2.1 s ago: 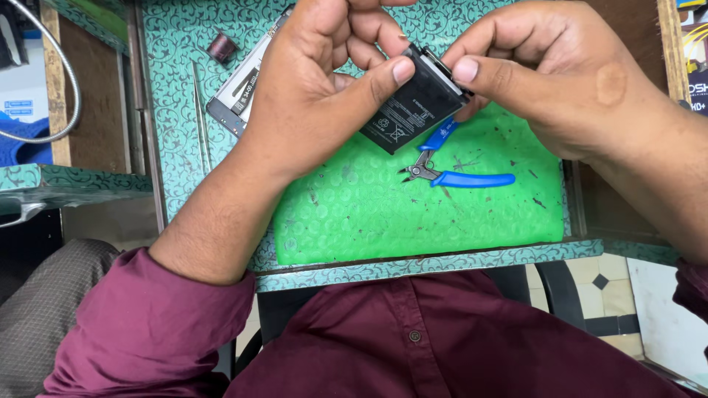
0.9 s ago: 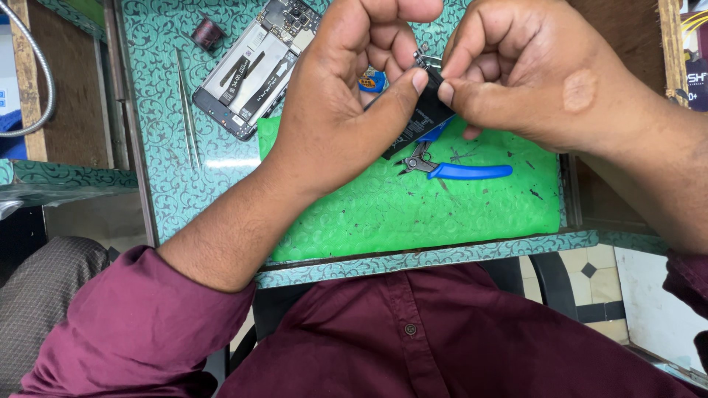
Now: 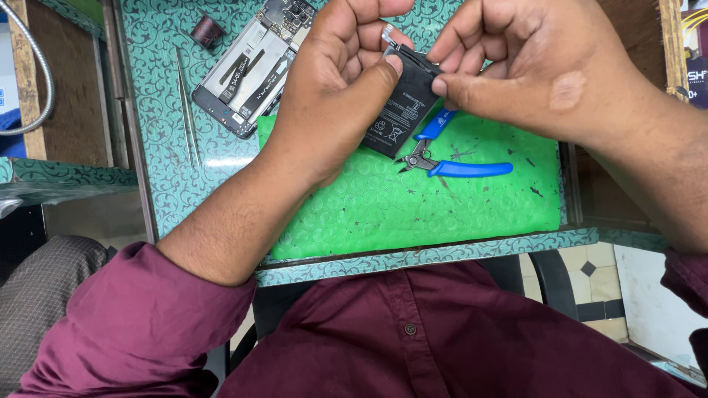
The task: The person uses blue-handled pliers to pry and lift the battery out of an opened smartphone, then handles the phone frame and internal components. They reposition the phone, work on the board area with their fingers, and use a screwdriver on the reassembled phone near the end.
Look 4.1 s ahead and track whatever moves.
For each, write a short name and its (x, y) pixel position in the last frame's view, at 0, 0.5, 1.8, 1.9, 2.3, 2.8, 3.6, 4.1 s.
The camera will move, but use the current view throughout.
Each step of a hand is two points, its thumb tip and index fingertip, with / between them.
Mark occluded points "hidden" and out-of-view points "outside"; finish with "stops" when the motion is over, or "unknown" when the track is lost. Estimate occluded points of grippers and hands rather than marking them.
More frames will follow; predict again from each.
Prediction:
black phone battery: (403, 102) (401, 101) (404, 114) (403, 114) (389, 113) (373, 117) (386, 107) (399, 113)
left hand: (395, 61)/(401, 16) (392, 62)/(397, 14) (393, 74)/(397, 25) (391, 73)/(394, 24) (376, 72)/(378, 25) (362, 65)/(358, 33) (381, 59)/(365, 33) (401, 68)/(386, 21)
right hand: (446, 90)/(441, 60) (441, 79)/(444, 56) (427, 76)/(432, 68) (423, 75)/(431, 68) (413, 74)/(422, 76) (408, 86)/(417, 86) (424, 67)/(423, 76) (427, 91)/(429, 85)

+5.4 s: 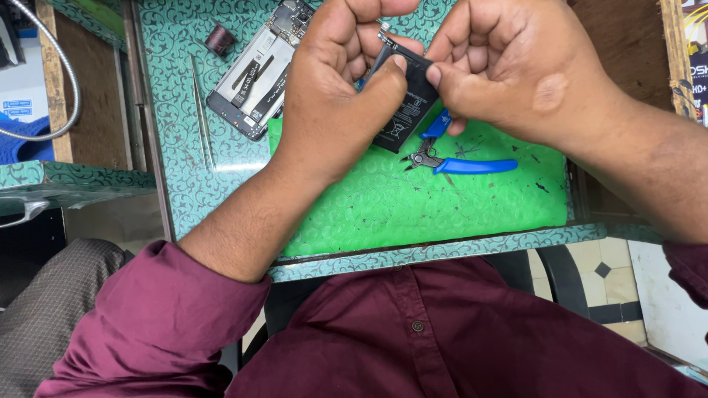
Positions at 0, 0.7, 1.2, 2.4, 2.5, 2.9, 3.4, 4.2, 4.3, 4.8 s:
black phone battery: (407, 99) (412, 87) (422, 82) (444, 61) (442, 61) (441, 66) (450, 70) (451, 72) (450, 72) (445, 80)
left hand: (397, 66)/(399, 11) (404, 55)/(400, 9) (412, 70)/outside (425, 62)/(425, 48) (423, 63)/(422, 49) (426, 47)/(423, 33) (403, 13)/(432, 14) (430, 39)/(425, 34) (426, 40)/(423, 37) (420, 52)/(425, 33)
right hand: (430, 78)/(430, 69) (449, 76)/(442, 58) (447, 89)/(465, 60) (460, 83)/(498, 53) (458, 81)/(497, 55) (455, 59)/(476, 27) (467, 41)/(478, 28) (470, 55)/(480, 31) (464, 54)/(474, 30) (458, 59)/(465, 36)

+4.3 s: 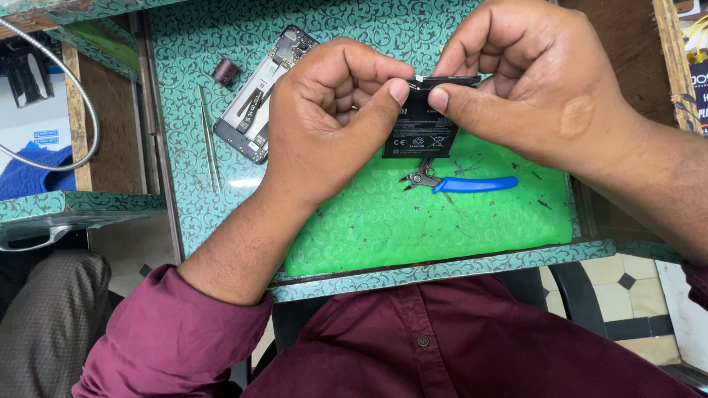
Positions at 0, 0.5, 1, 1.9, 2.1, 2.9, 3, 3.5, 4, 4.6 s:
black phone battery: (425, 118) (422, 124) (417, 124) (416, 124) (415, 122) (417, 122) (414, 122) (414, 129) (413, 116) (429, 122)
left hand: (398, 89)/(396, 87) (396, 98)/(399, 81) (404, 98)/(411, 71) (404, 107)/(405, 84) (405, 100)/(405, 81) (408, 98)/(409, 84) (403, 97)/(406, 83) (406, 100)/(406, 91) (365, 74)/(389, 63) (378, 84)/(398, 77)
right hand: (437, 101)/(445, 78) (434, 102)/(439, 82) (424, 107)/(431, 82) (426, 106)/(430, 91) (425, 106)/(429, 91) (426, 108)/(435, 96) (425, 108)/(435, 93) (427, 109)/(433, 84) (425, 95)/(432, 69) (434, 100)/(443, 82)

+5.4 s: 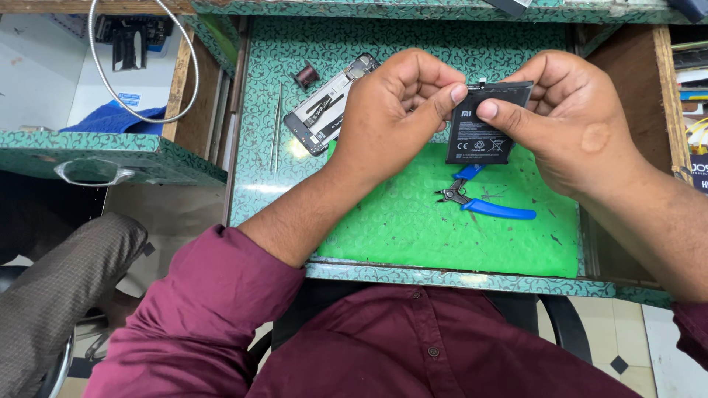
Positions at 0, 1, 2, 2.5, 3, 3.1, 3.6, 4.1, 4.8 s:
black phone battery: (485, 123) (469, 148) (461, 183) (450, 196) stops
opened smartphone: (333, 103) (344, 107) (379, 77) (447, 80) (463, 104) (461, 103) (466, 113) (461, 108) (454, 98)
left hand: (458, 95)/(455, 85) (314, 86)/(321, 87) (371, 58)/(369, 47) (427, 77)/(440, 16) (450, 115)/(468, 53) (450, 114)/(467, 50) (452, 125)/(475, 67) (446, 116)/(461, 62) (441, 111)/(456, 51)
right hand: (492, 111)/(508, 101) (485, 133)/(490, 123) (473, 170)/(467, 158) (480, 172)/(476, 155) (513, 108)/(519, 65) (514, 110)/(518, 67) (516, 106)/(530, 94) (504, 105)/(522, 85) (503, 127)/(509, 115)

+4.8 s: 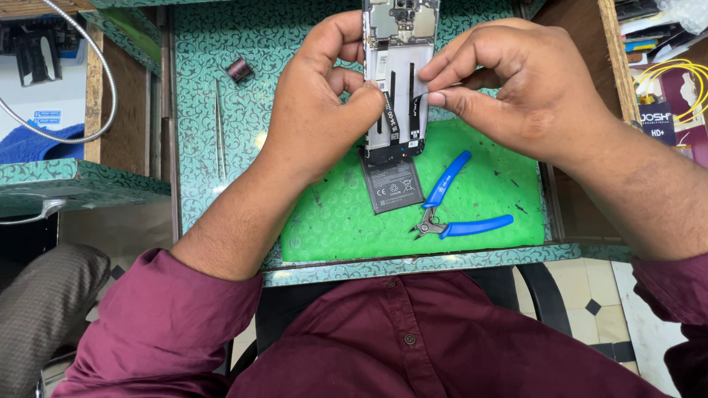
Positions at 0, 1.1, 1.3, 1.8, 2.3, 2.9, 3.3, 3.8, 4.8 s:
opened smartphone: (398, 73) (432, 94) (431, 99) (420, 92) (398, 72) (406, 59) (366, 41) (334, 23) (330, 39)
left hand: (375, 92)/(380, 21) (407, 116)/(411, 43) (407, 119)/(412, 49) (395, 109)/(399, 44) (368, 86)/(344, 10) (408, 98)/(409, 34) (387, 75)/(361, 6) (357, 46)/outside (342, 45)/(323, 20)
right hand: (442, 101)/(446, 87) (432, 94)/(429, 63) (428, 91)/(438, 79) (440, 114)/(456, 98) (445, 116)/(459, 96) (448, 143)/(456, 108) (536, 6)/(498, 29) (399, 191)/(406, 119) (396, 172)/(405, 161)

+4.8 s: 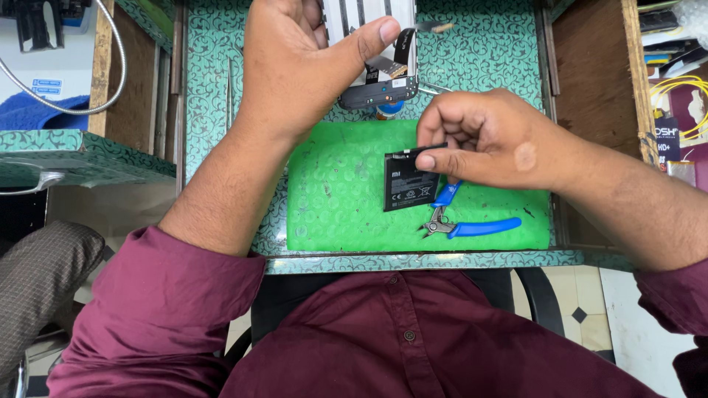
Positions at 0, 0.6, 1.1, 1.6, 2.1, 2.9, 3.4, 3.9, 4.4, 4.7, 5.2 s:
black phone battery: (413, 178) (531, 78) (484, 41) (462, 64) (417, 109) (418, 105) (426, 104) stops
opened smartphone: (372, 22) (386, 28) (413, 74) (416, 76) (422, 79) (428, 78) (434, 81) stops
left hand: (385, 30)/(367, 2) (406, 61)/outside (428, 128)/(429, 45) (426, 135)/(432, 53) (383, 96)/(426, 50) (397, 81)/outside (408, 86)/(424, 9) (408, 74)/(429, 3) (413, 81)/(425, 6) (413, 69)/(423, 18) (412, 61)/(420, 25)
right hand: (422, 167)/(431, 155) (564, 52)/(554, 46) (550, 8)/(540, 32) (509, 36)/(521, 31) (457, 96)/(458, 80) (467, 68)/(498, 46) (456, 94)/(453, 44) (453, 95)/(445, 54) (457, 95)/(445, 53) (455, 96)/(446, 56) (454, 98)/(445, 59)

